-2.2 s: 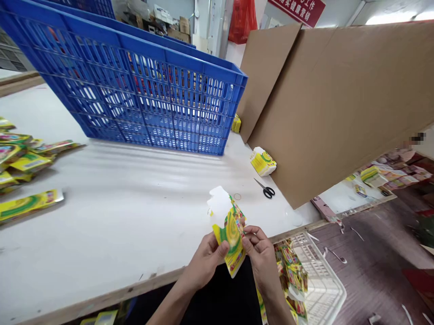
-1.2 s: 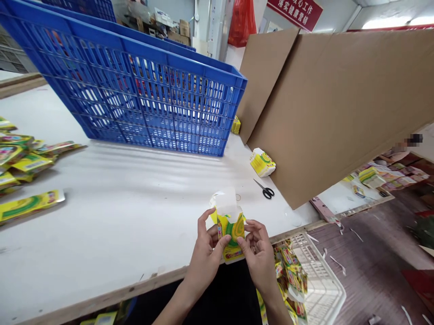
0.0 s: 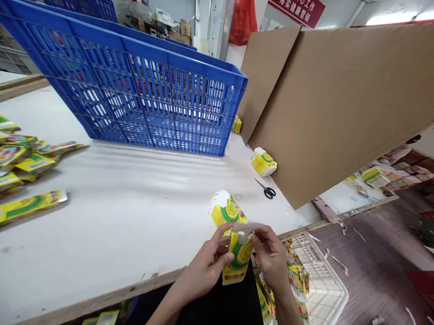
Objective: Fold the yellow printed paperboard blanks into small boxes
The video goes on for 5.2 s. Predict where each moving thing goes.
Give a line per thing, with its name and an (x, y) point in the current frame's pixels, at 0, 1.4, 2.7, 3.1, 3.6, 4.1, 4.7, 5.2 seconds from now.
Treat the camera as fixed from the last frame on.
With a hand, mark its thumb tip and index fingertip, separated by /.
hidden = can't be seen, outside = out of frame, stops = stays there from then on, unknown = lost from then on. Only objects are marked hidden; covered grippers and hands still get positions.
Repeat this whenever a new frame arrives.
yellow printed paperboard box blank: (229, 211) (230, 213) (232, 236) (229, 241) (225, 256) (225, 258) (230, 241) (235, 232)
left hand: (237, 252)/(237, 223) (235, 237)/(236, 221) (235, 243)/(240, 223) (232, 234)/(240, 230) (231, 235)/(240, 247) (234, 236)/(239, 246) (232, 233)/(232, 223) (232, 236)/(225, 218)
right hand: (254, 237)/(250, 224) (268, 232)/(270, 225) (238, 243)/(238, 236) (241, 239)/(245, 225) (241, 244)/(234, 243) (236, 248)/(234, 251) (242, 242)/(233, 242) (244, 237)/(241, 238)

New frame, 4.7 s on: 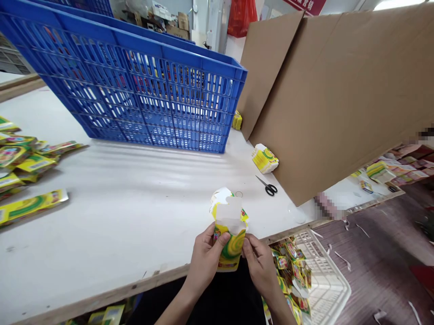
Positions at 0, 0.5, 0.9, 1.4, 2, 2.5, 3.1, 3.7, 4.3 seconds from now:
yellow printed paperboard box blank: (230, 240) (235, 231) (240, 240) (241, 258) (242, 248) (243, 255) hidden hidden hidden
yellow printed paperboard box blank: (225, 209) (225, 209) (225, 209) (225, 209) (225, 209) (225, 209) (229, 212) (236, 213) (227, 232)
left hand: (232, 231)/(232, 221) (232, 234)/(225, 217) (236, 249)/(237, 219) (239, 262)/(238, 225) (239, 251)/(245, 227) (241, 252)/(242, 224) (236, 238)/(238, 219) (230, 227)/(228, 216) (234, 234)/(239, 222)
right hand: (243, 241)/(233, 240) (244, 236)/(241, 237) (252, 240)/(254, 221) (256, 239)/(257, 222) (247, 241)/(248, 228) (254, 236)/(250, 227) (272, 231)/(273, 224) (252, 220)/(253, 217) (240, 238)/(237, 233)

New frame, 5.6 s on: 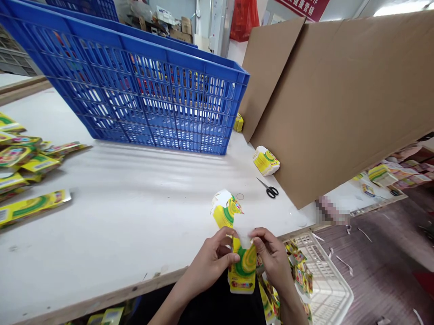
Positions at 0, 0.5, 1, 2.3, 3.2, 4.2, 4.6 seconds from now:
yellow printed paperboard box blank: (243, 261) (245, 258) (242, 252) (245, 254) (245, 254) (248, 236) (248, 242)
left hand: (243, 256)/(240, 238) (242, 252)/(244, 232) (240, 248)/(245, 229) (242, 263)/(245, 249) (235, 267)/(244, 266) (234, 244)/(240, 251) (238, 243)/(243, 250)
right hand: (255, 237)/(251, 234) (262, 242)/(253, 239) (248, 243)/(248, 231) (262, 259)/(257, 266) (267, 269)/(258, 288) (261, 262)/(252, 279) (268, 258)/(259, 272)

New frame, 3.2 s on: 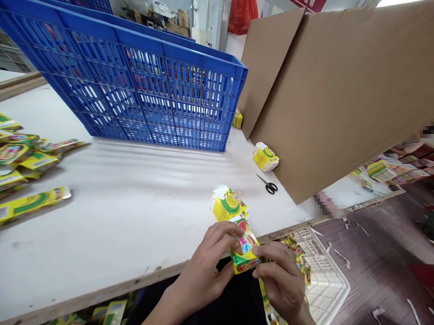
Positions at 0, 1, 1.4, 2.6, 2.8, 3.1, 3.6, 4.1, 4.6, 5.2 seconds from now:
yellow printed paperboard box blank: (243, 246) (246, 231) (246, 236) hidden hidden hidden hidden hidden hidden hidden
yellow printed paperboard box blank: (231, 204) (231, 204) (231, 204) (231, 202) (237, 210) (230, 225) (226, 232) (231, 230) (235, 248) (239, 250)
left hand: (234, 260)/(242, 259) (232, 238)/(238, 244) (237, 237)/(242, 244) (232, 234)/(237, 224) (225, 220)/(224, 206) (228, 236)/(238, 219) (228, 228)/(234, 217) (231, 232)/(221, 211) (235, 247)/(234, 229) (238, 248)/(242, 227)
right hand: (265, 261)/(256, 279) (259, 254)/(250, 271) (266, 250)/(257, 264) (242, 209)/(244, 206) (249, 217)/(250, 214) (241, 230)/(242, 225) (238, 238)/(237, 235) (244, 236)/(247, 221) (250, 241)/(247, 226) (257, 236)/(245, 229)

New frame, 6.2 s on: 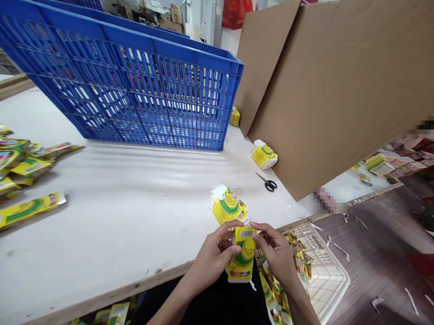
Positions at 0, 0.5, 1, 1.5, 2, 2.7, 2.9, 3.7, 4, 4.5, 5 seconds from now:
yellow printed paperboard box blank: (229, 205) (230, 207) (239, 208) (233, 227) (234, 225) (242, 256) (243, 257) (240, 243) (237, 244) (279, 226) hidden
left hand: (244, 247)/(245, 227) (238, 235)/(243, 219) (229, 223)/(226, 210) (234, 229)/(239, 214) (232, 224)/(226, 209) (242, 249)/(237, 221) (243, 246)/(244, 222) (238, 240)/(244, 220) (237, 239)/(241, 219) (241, 234)/(244, 217) (235, 236)/(238, 215)
right hand: (254, 236)/(249, 226) (265, 222)/(267, 213) (253, 214)/(252, 214) (244, 231)/(242, 228) (242, 231)/(244, 228) (254, 233)/(250, 240) (260, 230)/(254, 217) (243, 237)/(246, 224) (248, 234)/(246, 220) (271, 226)/(271, 221) (238, 215)/(242, 204)

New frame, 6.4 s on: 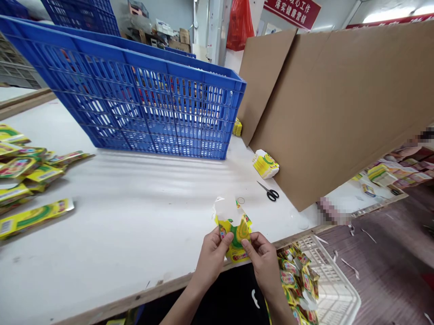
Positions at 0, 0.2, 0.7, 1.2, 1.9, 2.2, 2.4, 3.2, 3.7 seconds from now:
yellow printed paperboard box blank: (235, 231) (237, 231) (239, 233) (239, 235) (242, 242) (244, 248) (245, 260) (243, 251) (243, 257)
left hand: (237, 232)/(238, 225) (238, 234)/(226, 215) (239, 241)/(229, 214) (239, 243)/(229, 215) (244, 246)/(237, 233) (243, 249)/(238, 236) (246, 257)/(242, 244) (240, 251)/(245, 228) (243, 255)/(246, 229)
right hand: (243, 240)/(243, 243) (246, 238)/(246, 239) (244, 242)/(252, 219) (245, 244)/(250, 221) (246, 244)/(248, 221) (251, 242)/(248, 225) (251, 242)/(248, 241) (249, 246)/(247, 229) (247, 244)/(247, 230)

